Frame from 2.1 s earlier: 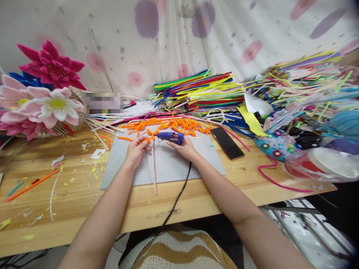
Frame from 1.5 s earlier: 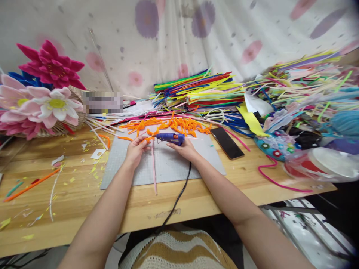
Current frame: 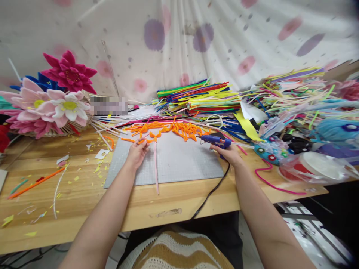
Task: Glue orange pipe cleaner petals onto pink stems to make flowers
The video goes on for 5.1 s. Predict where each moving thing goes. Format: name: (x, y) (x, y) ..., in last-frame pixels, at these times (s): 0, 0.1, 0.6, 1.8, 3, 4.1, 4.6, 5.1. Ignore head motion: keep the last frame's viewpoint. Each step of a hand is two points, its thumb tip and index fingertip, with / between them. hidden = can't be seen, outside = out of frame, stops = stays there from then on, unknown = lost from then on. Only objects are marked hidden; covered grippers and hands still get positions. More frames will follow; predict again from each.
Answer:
pink stem with orange petals: (156, 159) (156, 159) (156, 159) (171, 154) (182, 155) (181, 158) (180, 156) (174, 154)
orange pipe cleaner petal: (141, 141) (142, 141) (146, 143) (145, 145) (161, 141) (163, 138) (164, 137) (165, 130)
left hand: (148, 141)/(145, 139) (149, 141)/(145, 139) (151, 142)/(147, 141) (146, 140)/(143, 142) (163, 140)/(160, 141) (166, 134)/(161, 138) (169, 139)/(166, 144) (170, 132)/(170, 134)
right hand: (211, 147)/(212, 145) (213, 145)/(214, 145) (208, 145)/(211, 147) (157, 137)/(159, 139) (171, 141)/(172, 141) (165, 141)/(169, 144) (167, 139)/(170, 143) (170, 138)/(168, 139)

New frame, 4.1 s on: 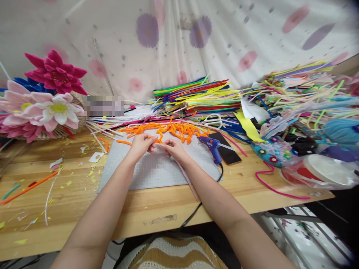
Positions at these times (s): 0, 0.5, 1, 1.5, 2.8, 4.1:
pink stem with orange petals: (177, 161) (175, 160) (169, 158) (145, 126) (150, 143) (150, 142)
orange pipe cleaner petal: (157, 140) (158, 139) (160, 132) (153, 133) (158, 149) (158, 143)
left hand: (161, 137)/(155, 141) (163, 141)/(161, 146) (164, 134)/(165, 136) (145, 129)/(146, 134) (152, 147)/(150, 149) (152, 144)/(151, 147)
right hand: (160, 144)/(165, 146) (162, 142)/(165, 145) (164, 141)/(163, 142) (168, 139)/(166, 141) (152, 144)/(152, 147) (156, 142)/(157, 147)

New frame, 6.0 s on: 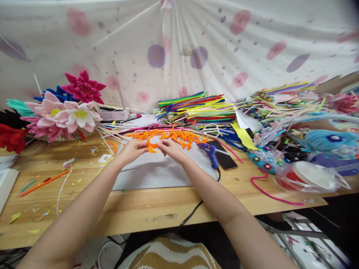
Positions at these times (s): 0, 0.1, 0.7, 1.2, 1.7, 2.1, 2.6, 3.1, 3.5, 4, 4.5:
pink stem with orange petals: (149, 146) (147, 147) (150, 148) (149, 145) (151, 150) (151, 149) (151, 148) (152, 140) (164, 160) (170, 164) (168, 160)
orange pipe cleaner petal: (153, 150) (151, 151) (150, 151) (149, 148) (149, 153) (149, 153) (151, 155) (157, 144) (165, 132) (163, 140) (159, 142)
left hand: (151, 150)/(151, 150) (150, 150)/(150, 151) (152, 150)/(154, 153) (153, 148)/(153, 147) (153, 152)/(155, 152) (152, 152)/(155, 152) (151, 148)/(155, 148) (157, 142)/(156, 142) (168, 134)/(167, 138) (165, 142)/(167, 143) (161, 143)/(162, 145)
right hand: (156, 143)/(160, 148) (155, 143)/(160, 148) (161, 143)/(165, 146) (161, 143)/(164, 147) (156, 139)/(161, 142) (156, 140)/(159, 142) (164, 147)/(165, 149) (163, 149)/(163, 151) (164, 143)/(162, 146) (164, 148)/(163, 152) (161, 146)/(160, 151)

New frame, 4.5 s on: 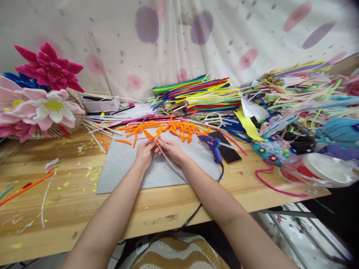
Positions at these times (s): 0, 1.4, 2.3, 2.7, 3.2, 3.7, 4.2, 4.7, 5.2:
pink stem with orange petals: (166, 157) (168, 156) (168, 156) (165, 155) (165, 155) (161, 153) (158, 152) (159, 156) (163, 153)
orange pipe cleaner petal: (155, 137) (158, 135) (157, 137) (152, 135) (148, 134) hidden hidden hidden hidden
left hand: (158, 139)/(159, 140) (159, 137)/(162, 139) (158, 139)/(161, 138) (155, 137)/(157, 138) (155, 136)/(155, 137) (154, 136)/(154, 136) (149, 136)/(150, 135) (152, 135)/(152, 134) (145, 134)/(144, 135)
right hand: (158, 142)/(157, 148) (158, 140)/(159, 144) (157, 142)/(160, 146) (156, 142)/(155, 146) (155, 143)/(154, 150) (153, 143)/(154, 149) (153, 147)/(151, 150) (154, 149)/(155, 152) (159, 148)/(161, 151)

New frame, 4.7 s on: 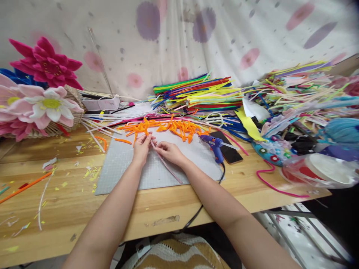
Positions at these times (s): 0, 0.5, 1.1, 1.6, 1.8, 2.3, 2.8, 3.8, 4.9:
blue hot glue gun: (214, 143) (214, 143) (214, 143) (214, 143) (214, 143) (214, 143) (214, 143) (212, 142) (183, 138)
pink stem with orange petals: (160, 155) (164, 153) (162, 149) (164, 150) (168, 155) stops
orange pipe cleaner petal: hidden hidden hidden hidden hidden (188, 138) (176, 138) (150, 138) (151, 138)
left hand: (153, 134)/(152, 133) (145, 133)/(144, 134) (135, 133)/(127, 131) (128, 132)/(133, 134) (133, 133)/(131, 132) (140, 134)/(142, 141) (163, 150)/(166, 139) (152, 138)/(151, 137) (152, 142)/(151, 136)
right hand: (155, 149)/(156, 152) (159, 148)/(162, 151) (162, 149)/(162, 150) (162, 147)/(166, 146) (176, 139)/(179, 141) (184, 144)/(187, 142) (162, 149)/(159, 148) (205, 148)/(208, 146) (176, 141)/(179, 144)

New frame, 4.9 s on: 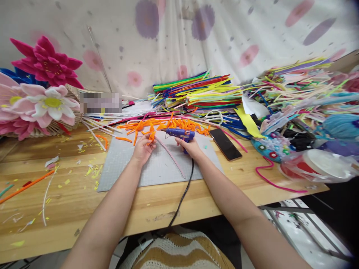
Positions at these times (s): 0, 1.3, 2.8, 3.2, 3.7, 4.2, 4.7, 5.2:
orange pipe cleaner petal: (151, 136) (155, 139) (156, 139) stops
left hand: (153, 140)/(151, 134) (157, 139)/(155, 137) (157, 139)/(156, 139) stops

